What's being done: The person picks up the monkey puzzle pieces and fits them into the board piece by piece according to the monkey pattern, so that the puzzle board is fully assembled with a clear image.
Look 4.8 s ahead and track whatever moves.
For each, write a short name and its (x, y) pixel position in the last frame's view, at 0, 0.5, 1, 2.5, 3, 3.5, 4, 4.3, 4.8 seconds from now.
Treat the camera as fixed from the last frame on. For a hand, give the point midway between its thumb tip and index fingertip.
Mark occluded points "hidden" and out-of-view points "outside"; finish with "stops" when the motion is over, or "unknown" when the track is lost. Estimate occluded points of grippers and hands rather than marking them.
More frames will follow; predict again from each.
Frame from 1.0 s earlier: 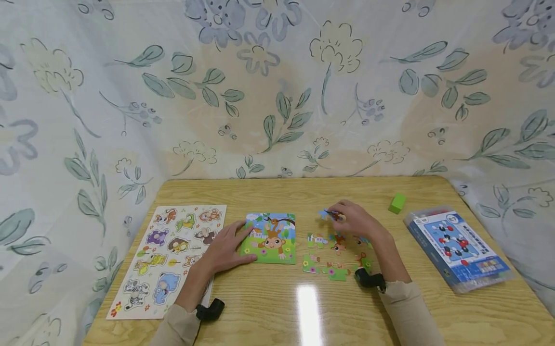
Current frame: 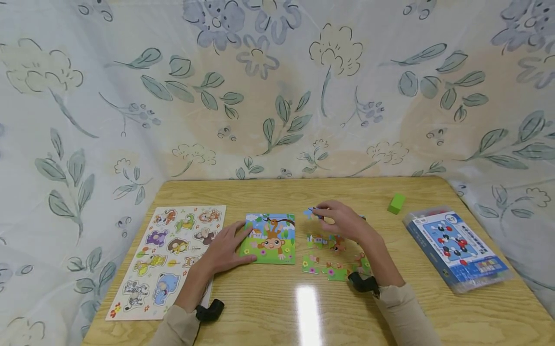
blue edge puzzle piece with monkey body: (315, 213) (309, 215) (302, 218) (271, 224) stops
right hand: (318, 218) (311, 220) (304, 223) (272, 228) stops

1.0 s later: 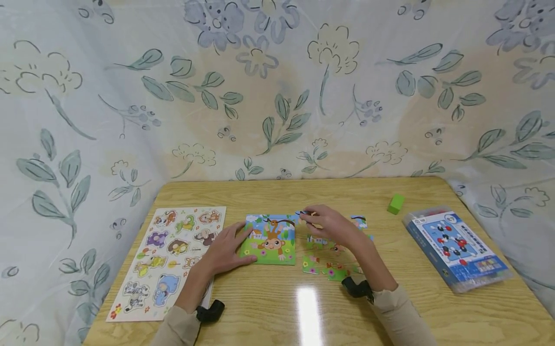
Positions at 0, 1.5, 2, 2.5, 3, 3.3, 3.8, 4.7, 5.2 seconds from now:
blue edge puzzle piece with monkey body: (302, 216) (270, 224) stops
right hand: (303, 222) (272, 227) stops

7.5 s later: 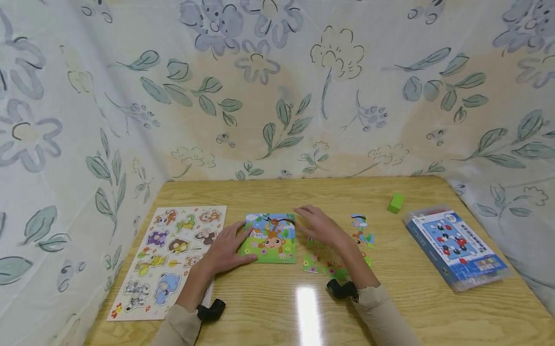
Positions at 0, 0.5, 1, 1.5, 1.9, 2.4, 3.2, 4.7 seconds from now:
right hand: (298, 219) (315, 224) (352, 220) (363, 230) (362, 231) (357, 228) (356, 227) (356, 223)

